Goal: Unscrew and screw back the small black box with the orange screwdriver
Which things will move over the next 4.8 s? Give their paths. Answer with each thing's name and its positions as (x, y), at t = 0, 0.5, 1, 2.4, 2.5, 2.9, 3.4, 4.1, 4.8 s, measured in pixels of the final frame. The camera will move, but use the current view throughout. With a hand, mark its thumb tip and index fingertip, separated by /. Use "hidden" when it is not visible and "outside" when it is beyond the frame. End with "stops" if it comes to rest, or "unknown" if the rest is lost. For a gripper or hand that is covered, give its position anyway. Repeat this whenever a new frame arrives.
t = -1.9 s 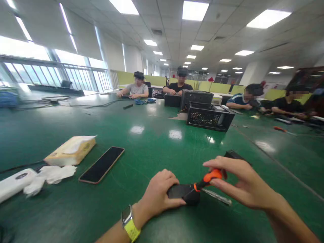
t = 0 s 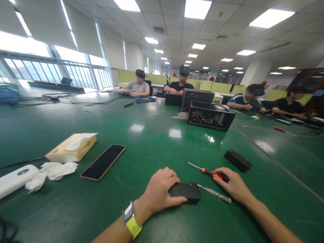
small black box: (184, 193) (183, 192) (184, 192) (184, 191) (184, 190) (183, 190) (181, 188) (181, 191) (199, 168)
clear-handled tester screwdriver: (216, 194) (218, 193) (215, 197) (203, 192) (204, 195) (207, 197) (200, 192) (213, 193) (213, 193)
left hand: (185, 201)/(180, 186) (186, 197)/(180, 185) (185, 197)/(180, 186) (184, 199)/(179, 185) (183, 199)/(179, 185) (185, 198)/(180, 186) (182, 195)/(181, 183) (184, 201)/(182, 184) (178, 183)/(175, 171)
right hand: (212, 175)/(213, 173) (219, 198)/(222, 201) (216, 200)/(220, 204) (205, 190)/(201, 193) (204, 196)/(200, 196) (209, 199)/(205, 203) (201, 190)/(198, 193) (204, 201)/(200, 175) (201, 175)/(200, 166)

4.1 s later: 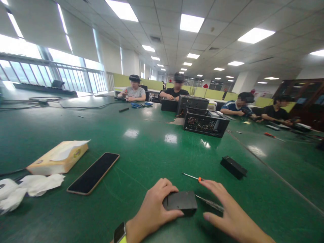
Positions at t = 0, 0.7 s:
small black box: (180, 203) (197, 177)
left hand: (183, 214)/(180, 195) (177, 195)/(173, 181)
right hand: (204, 214)/(199, 184) (199, 185)/(198, 175)

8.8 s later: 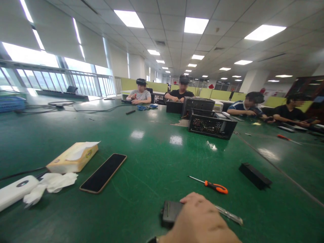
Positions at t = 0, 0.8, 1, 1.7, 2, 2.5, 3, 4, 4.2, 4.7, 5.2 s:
orange and black screwdriver: (210, 184) (210, 184) (210, 184) (210, 184) (210, 184) (210, 184) (209, 185) (219, 194) (220, 196) (204, 188) (204, 185)
clear-handled tester screwdriver: (225, 213) (225, 213) (217, 207) (213, 206) (212, 205) (211, 201) (215, 205) stops
left hand: outside (179, 231)/(179, 207) (179, 227)/(179, 206) (177, 228)/(178, 208) (177, 226)/(179, 207) (178, 222)/(179, 205) (176, 222)/(179, 205) (178, 222)/(180, 206) (179, 221)/(180, 206) (180, 222)/(179, 206) (182, 221)/(180, 206)
right hand: (183, 217)/(181, 205) (186, 226)/(182, 202) (204, 200)/(204, 201) (215, 207)/(214, 207) (213, 204)/(214, 208) (209, 201)/(211, 204) (215, 189)/(214, 183) (226, 186)/(226, 190) (226, 187)/(226, 192) (214, 190)/(206, 181) (210, 182)/(203, 175)

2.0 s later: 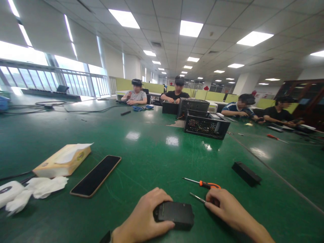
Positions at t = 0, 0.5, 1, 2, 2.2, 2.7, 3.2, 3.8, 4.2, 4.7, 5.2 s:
orange and black screwdriver: (204, 184) (204, 184) (204, 184) (213, 192) (214, 194) (198, 186) (198, 183) (201, 187) (199, 185) (203, 192) (200, 189)
right hand: (207, 203)/(209, 206) (204, 200)/(206, 203) (210, 188)/(209, 182) (220, 184)/(220, 188) (220, 185)/(220, 190) (208, 188)/(200, 179) (204, 181)/(197, 174) (206, 186)/(200, 177) (209, 187)/(200, 181) (204, 189)/(199, 179) (203, 187)/(197, 177)

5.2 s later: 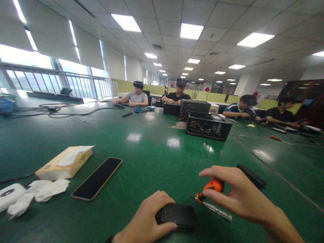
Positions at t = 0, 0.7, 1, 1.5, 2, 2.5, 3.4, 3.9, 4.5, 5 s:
orange and black screwdriver: (204, 194) (200, 191) (195, 199) (193, 200) (193, 203) (197, 211) (197, 206) (198, 206) (198, 189) (198, 193)
right hand: (206, 192)/(199, 181) (205, 186)/(203, 179) (200, 194)/(197, 186) (201, 195)/(195, 187) (205, 203)/(193, 193) (204, 211)/(196, 202) (204, 206)/(196, 197) (201, 202)/(203, 203) (205, 194)/(202, 187) (217, 212)/(212, 209)

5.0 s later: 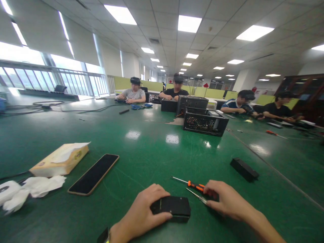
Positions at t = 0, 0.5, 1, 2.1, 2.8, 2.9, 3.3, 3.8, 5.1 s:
orange and black screwdriver: (193, 186) (192, 192) (171, 163) stops
clear-handled tester screwdriver: (204, 200) (205, 200) (227, 222) (197, 208) (194, 213) (194, 214) (195, 214) (191, 212) (192, 212)
left hand: (173, 215)/(172, 199) (172, 216)/(172, 199) (171, 217)/(172, 200) (171, 217)/(170, 201) (172, 218)/(171, 201) (171, 214)/(171, 202) (170, 213)/(170, 203) (169, 209)/(169, 200) (169, 207)/(169, 199)
right hand: (210, 203)/(207, 200) (212, 203)/(211, 205) (217, 213)/(217, 209) (196, 191)/(205, 203) (188, 198)/(196, 216) (188, 197)/(196, 217) (189, 199)/(198, 217) (192, 208)/(197, 217) (188, 208)/(198, 220)

